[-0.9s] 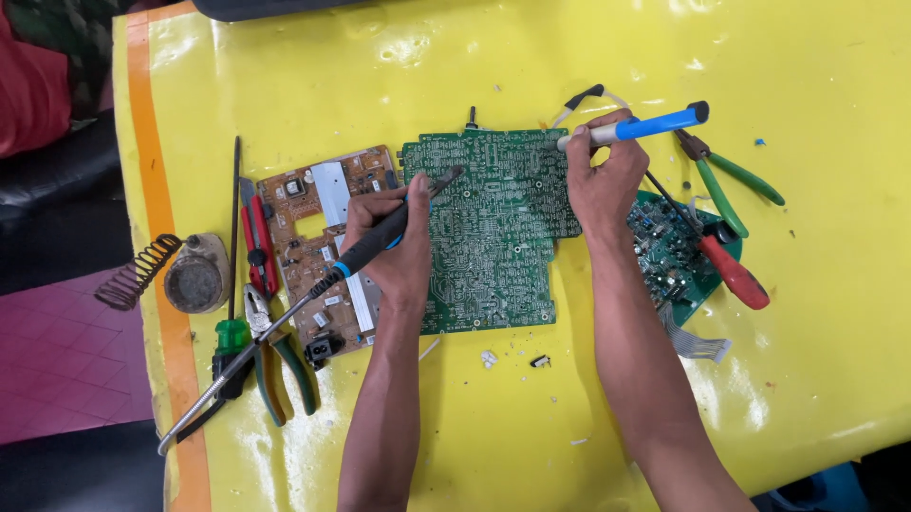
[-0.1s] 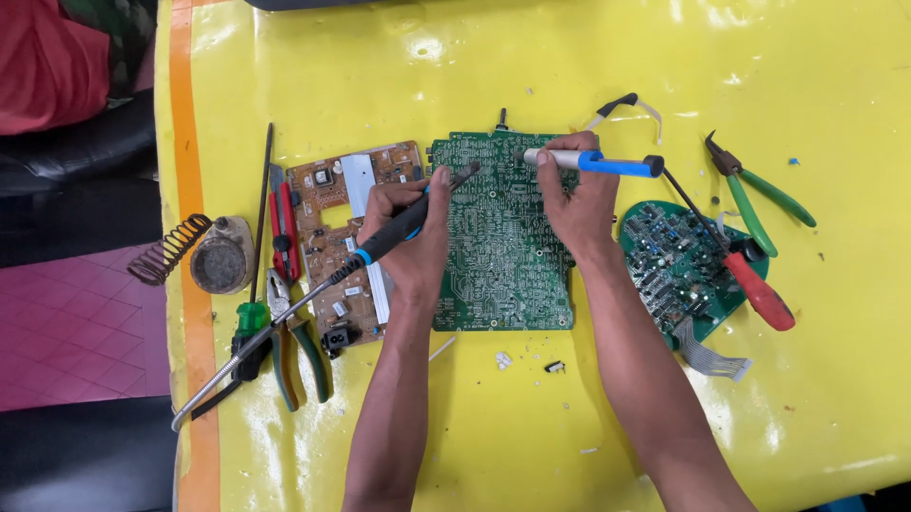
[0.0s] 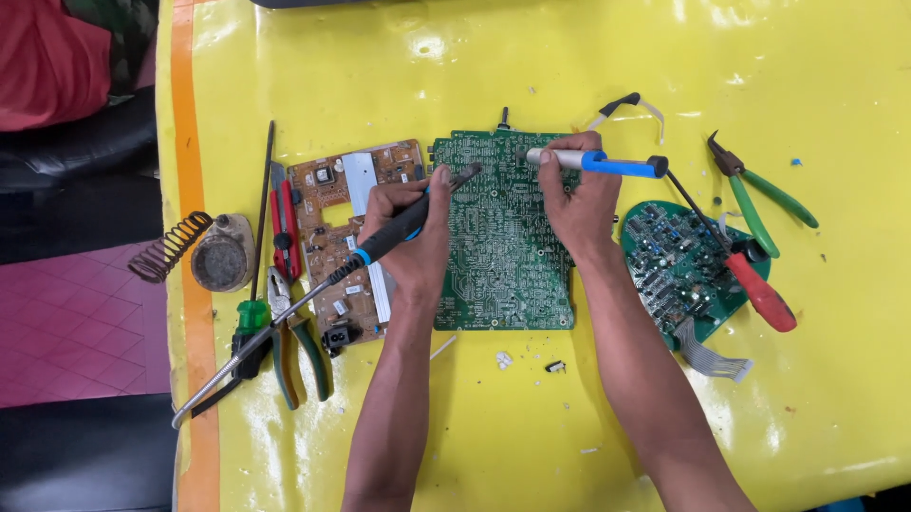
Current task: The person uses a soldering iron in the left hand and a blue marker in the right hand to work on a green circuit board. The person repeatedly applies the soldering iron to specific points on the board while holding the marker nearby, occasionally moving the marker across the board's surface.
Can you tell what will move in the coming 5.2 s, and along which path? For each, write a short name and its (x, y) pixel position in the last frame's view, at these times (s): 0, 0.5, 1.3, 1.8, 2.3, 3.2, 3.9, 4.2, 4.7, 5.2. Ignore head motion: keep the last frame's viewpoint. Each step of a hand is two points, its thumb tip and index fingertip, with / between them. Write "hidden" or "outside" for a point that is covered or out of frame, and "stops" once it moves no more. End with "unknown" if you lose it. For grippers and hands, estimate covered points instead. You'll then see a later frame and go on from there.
black and blue soldering iron: (397, 229) (394, 229) (390, 232) (390, 224) (383, 223) (368, 218) (358, 216) (356, 213) (357, 213) (375, 216)
blue and white desoldering pump (marker-like): (595, 162) (575, 175) (569, 177) (563, 180) (568, 183) (559, 185) (564, 189) (561, 187) (563, 182) (575, 182)
left hand: (441, 177)/(421, 203) (437, 173)/(418, 201) (433, 177)/(414, 206) (437, 176)/(417, 204) (428, 176)/(407, 203) (420, 174)/(399, 202) (410, 176)/(389, 201) (408, 175)/(388, 200) (411, 176)/(390, 200) (429, 174)/(406, 201)
right hand: (547, 150)/(549, 150) (527, 162)/(532, 157) (523, 165)/(527, 160) (513, 171)/(518, 166) (522, 166)/(527, 159) (509, 177)/(512, 170) (509, 185)/(510, 181) (508, 185)/(510, 179) (513, 182)/(514, 178) (526, 166)/(527, 163)

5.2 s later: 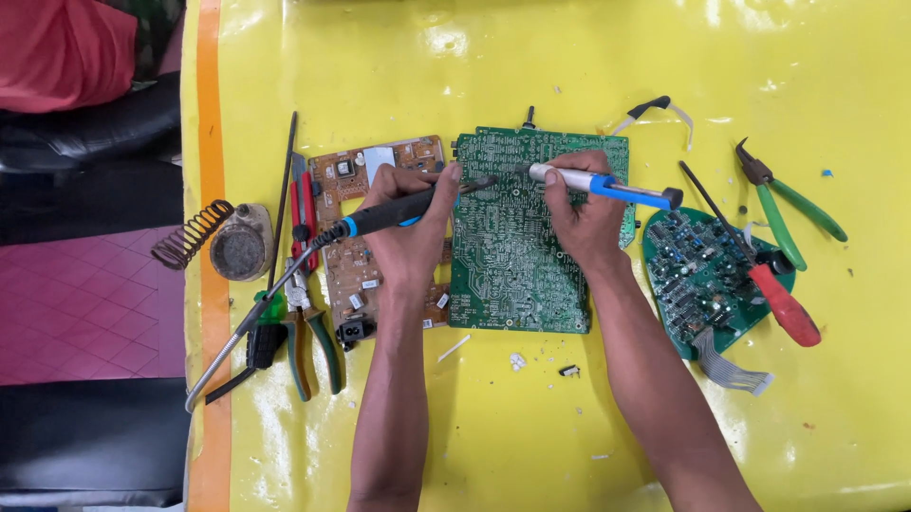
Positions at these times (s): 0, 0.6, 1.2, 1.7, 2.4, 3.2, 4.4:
black and blue soldering iron: (397, 210) (427, 219) (447, 227) (447, 228) (439, 224) (431, 221) (419, 215)
blue and white desoldering pump (marker-like): (601, 185) (609, 179) (609, 173) (601, 174) (584, 175) (569, 183) (568, 184)
left hand: (454, 170)/(429, 197) (477, 170)/(453, 195) (495, 177)/(469, 200) (498, 178)/(467, 201) (485, 175)/(454, 199) (471, 169)/(441, 198) (461, 166)/(428, 199)
right hand: (552, 166)/(552, 163) (560, 162)/(562, 159) (567, 152)/(569, 152) (560, 153)/(565, 149) (542, 160)/(545, 149) (527, 167)/(532, 146) (519, 174)/(525, 159)

